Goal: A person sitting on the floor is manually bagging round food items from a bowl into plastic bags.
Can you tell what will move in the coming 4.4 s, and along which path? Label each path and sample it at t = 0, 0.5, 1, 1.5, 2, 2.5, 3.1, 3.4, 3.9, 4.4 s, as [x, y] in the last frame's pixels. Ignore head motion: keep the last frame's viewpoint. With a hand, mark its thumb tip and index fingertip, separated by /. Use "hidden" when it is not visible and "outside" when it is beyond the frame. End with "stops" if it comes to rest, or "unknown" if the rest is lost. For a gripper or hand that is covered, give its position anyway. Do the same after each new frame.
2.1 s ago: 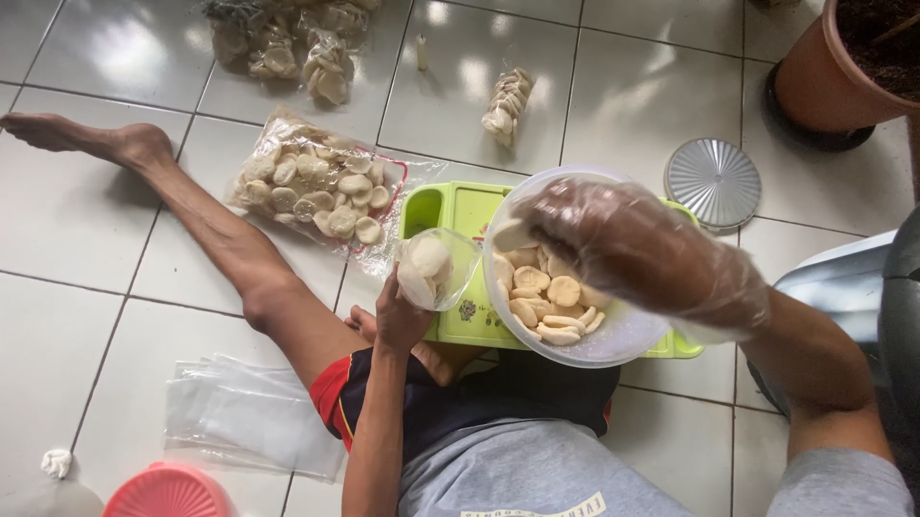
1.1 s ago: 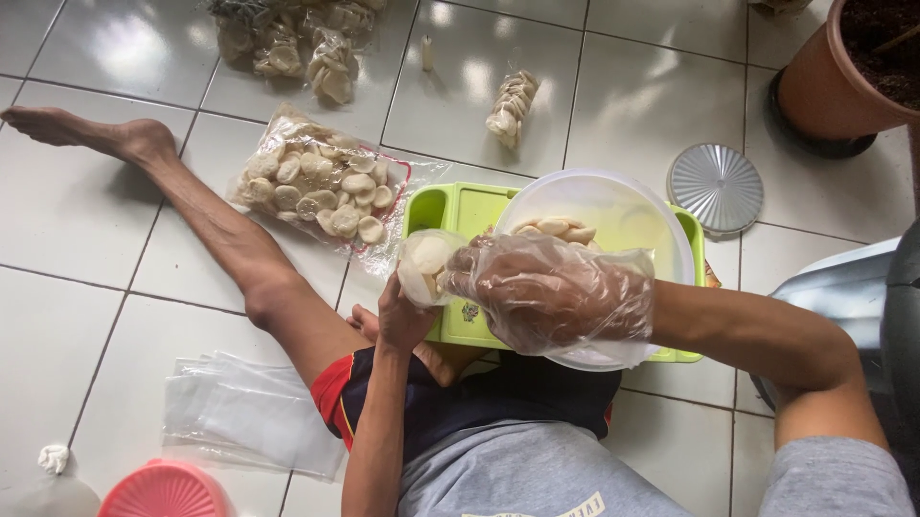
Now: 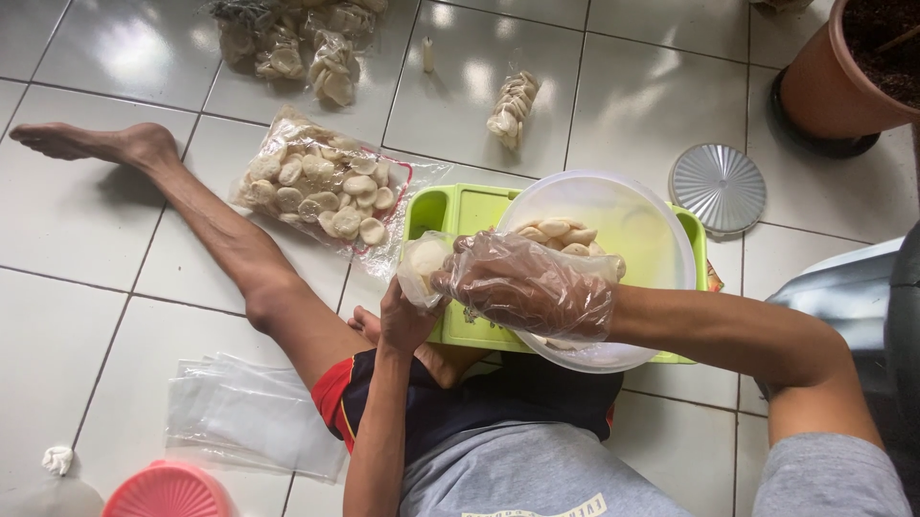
left hand: [402, 268]/[425, 261] [401, 265]/[427, 260] [403, 267]/[426, 262] [401, 270]/[425, 263] [400, 269]/[427, 259] [399, 272]/[430, 262] [399, 267]/[430, 259] [396, 266]/[426, 258] [424, 280]/[434, 261] [407, 274]/[427, 257]
right hand: [497, 284]/[455, 276] [491, 296]/[470, 282] [490, 279]/[452, 275] [480, 294]/[442, 277] [500, 284]/[478, 270] [513, 260]/[496, 239] [570, 302]/[572, 288] [565, 299]/[573, 292] [552, 310]/[517, 287] [545, 298]/[530, 286]

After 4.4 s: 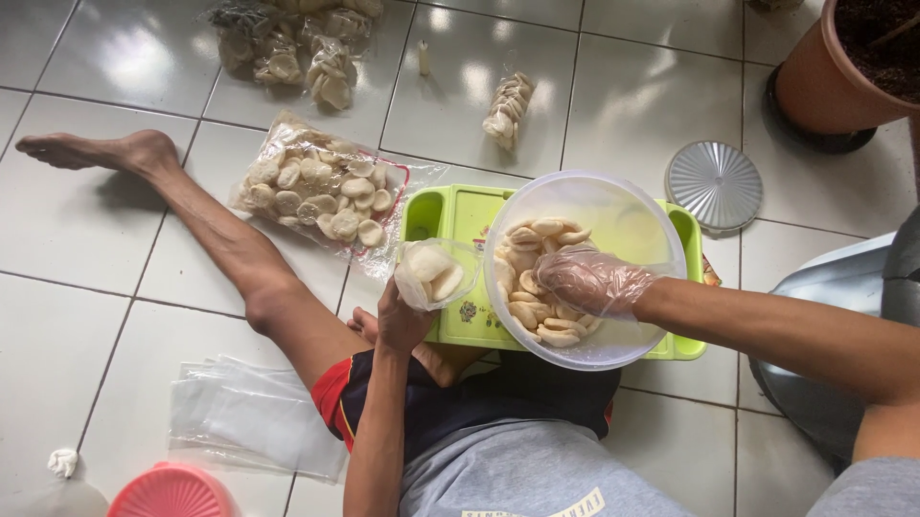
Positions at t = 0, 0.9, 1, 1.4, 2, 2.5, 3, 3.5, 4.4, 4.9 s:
small clear plastic bag of round crackers: [433, 273] [435, 273] [432, 272] [424, 276] [419, 276] [415, 280] stops
round white cracker: hidden [496, 242] [474, 257] hidden hidden hidden hidden hidden hidden hidden
left hand: [407, 274]/[427, 257] [402, 272]/[428, 257] [402, 271]/[428, 256] [401, 270]/[430, 256] [403, 272]/[424, 256] [425, 285]/[430, 268] [409, 281]/[417, 276] [393, 272]/[418, 270] [402, 281]/[419, 270] [400, 275]/[419, 262]
right hand: [544, 296]/[529, 285] [525, 253]/[517, 242] [509, 271]/[501, 259] [470, 280]/[448, 271] [463, 323]/[436, 280] [460, 298]/[422, 279] [466, 298]/[425, 280] [437, 315]/[425, 279] [457, 302]/[421, 286] [464, 296]/[430, 279]

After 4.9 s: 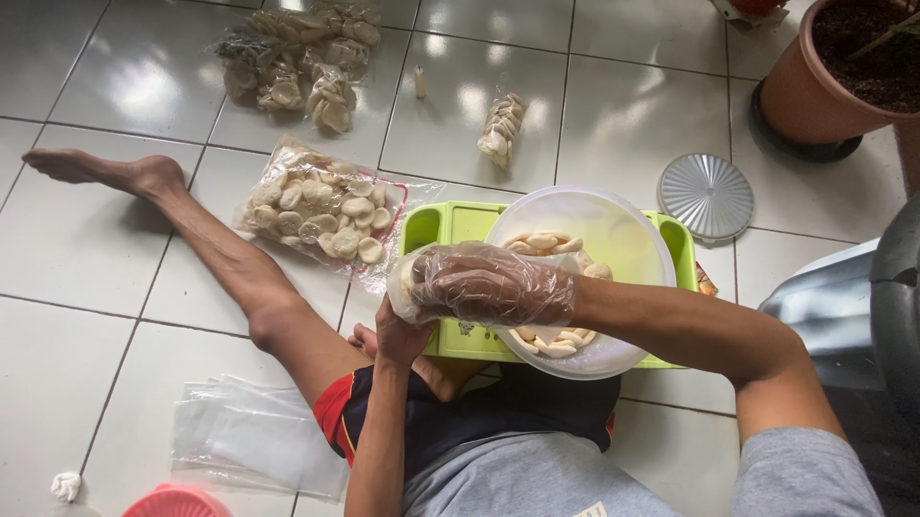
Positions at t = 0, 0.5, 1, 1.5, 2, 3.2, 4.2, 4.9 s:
left hand: [398, 288]/[417, 276] [445, 312]/[421, 289] [436, 311]/[414, 292] [407, 297]/[415, 281] [404, 291]/[417, 278] [433, 306]/[417, 284] [417, 297]/[422, 279] [411, 288]/[425, 279]
right hand: [459, 305]/[426, 288] [455, 284]/[421, 276] [454, 301]/[430, 282] [445, 287]/[421, 275] [448, 310]/[444, 281] [537, 268]/[541, 257] [466, 272]/[439, 257] [437, 285]/[416, 273]

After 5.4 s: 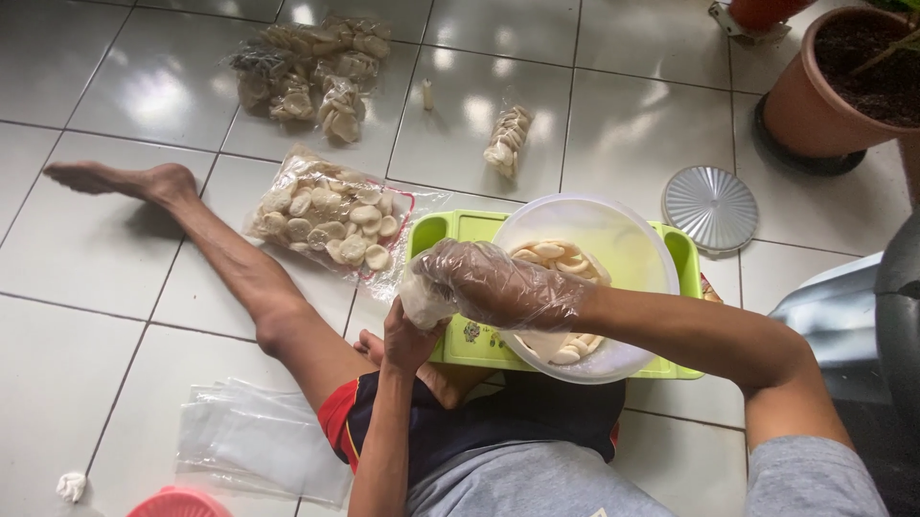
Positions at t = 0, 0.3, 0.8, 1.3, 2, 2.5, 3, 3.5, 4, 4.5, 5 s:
left hand: [413, 292]/[430, 283] [410, 289]/[428, 280] [409, 291]/[424, 284] [398, 288]/[422, 282] [399, 284]/[424, 280] [397, 286]/[420, 283] [393, 283]/[417, 280] [392, 283]/[416, 280] [415, 294]/[429, 285] [395, 290]/[418, 281] [397, 294]/[416, 283]
right hand: [441, 289]/[417, 272] [450, 294]/[416, 271] [435, 291]/[400, 267] [427, 291]/[402, 270] [423, 282]/[414, 271] [430, 295]/[413, 273] [443, 306]/[420, 291] [446, 307]/[432, 296] [446, 307]/[416, 293] [445, 296]/[399, 280] [437, 293]/[394, 270]

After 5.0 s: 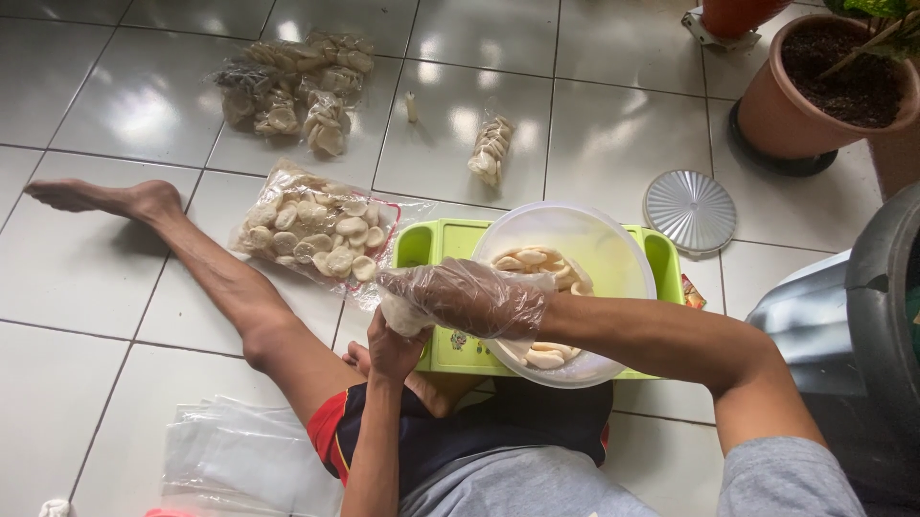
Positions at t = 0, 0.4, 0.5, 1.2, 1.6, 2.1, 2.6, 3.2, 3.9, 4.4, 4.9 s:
left hand: [386, 303]/[405, 292] [388, 302]/[405, 288] [389, 302]/[404, 288] [429, 306]/[428, 291] [407, 301]/[418, 290] [410, 303]/[421, 289] [394, 304]/[409, 290] [403, 305]/[408, 294] [405, 311]/[409, 295] [389, 304]/[404, 294] [386, 301]/[403, 289]
right hand: [424, 301]/[380, 279] [401, 326]/[411, 309] [402, 315]/[409, 301] [430, 302]/[406, 292] [433, 309]/[415, 296] [454, 281]/[439, 266] [437, 313]/[417, 300] [435, 311]/[402, 301] [435, 313]/[402, 300] [421, 316]/[412, 303] [418, 305]/[423, 291]

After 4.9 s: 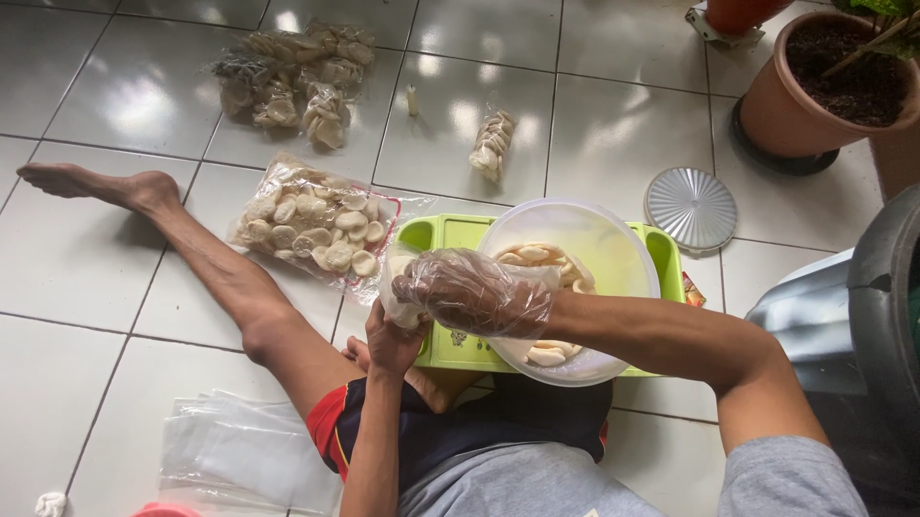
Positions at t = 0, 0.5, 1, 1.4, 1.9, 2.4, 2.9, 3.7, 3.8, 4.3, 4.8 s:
round white cracker: hidden hidden hidden hidden hidden hidden hidden [422, 273] [400, 281] [395, 280] hidden
left hand: [386, 296]/[403, 284] [383, 296]/[403, 284] [382, 297]/[395, 290] [380, 296]/[403, 281] [380, 295]/[402, 280] [428, 315]/[405, 290] [388, 297]/[404, 282] [387, 296]/[408, 281] [388, 297]/[407, 283] [383, 293]/[406, 285] [379, 297]/[392, 287]
right hand: [419, 300]/[423, 285] [424, 309]/[399, 288] [402, 302]/[394, 292] [403, 266]/[409, 242] [419, 261]/[410, 237] [504, 248]/[506, 244] [526, 281]/[516, 269] [449, 258]/[432, 252] [425, 267]/[411, 265] [417, 312]/[405, 277] [443, 298]/[405, 288]

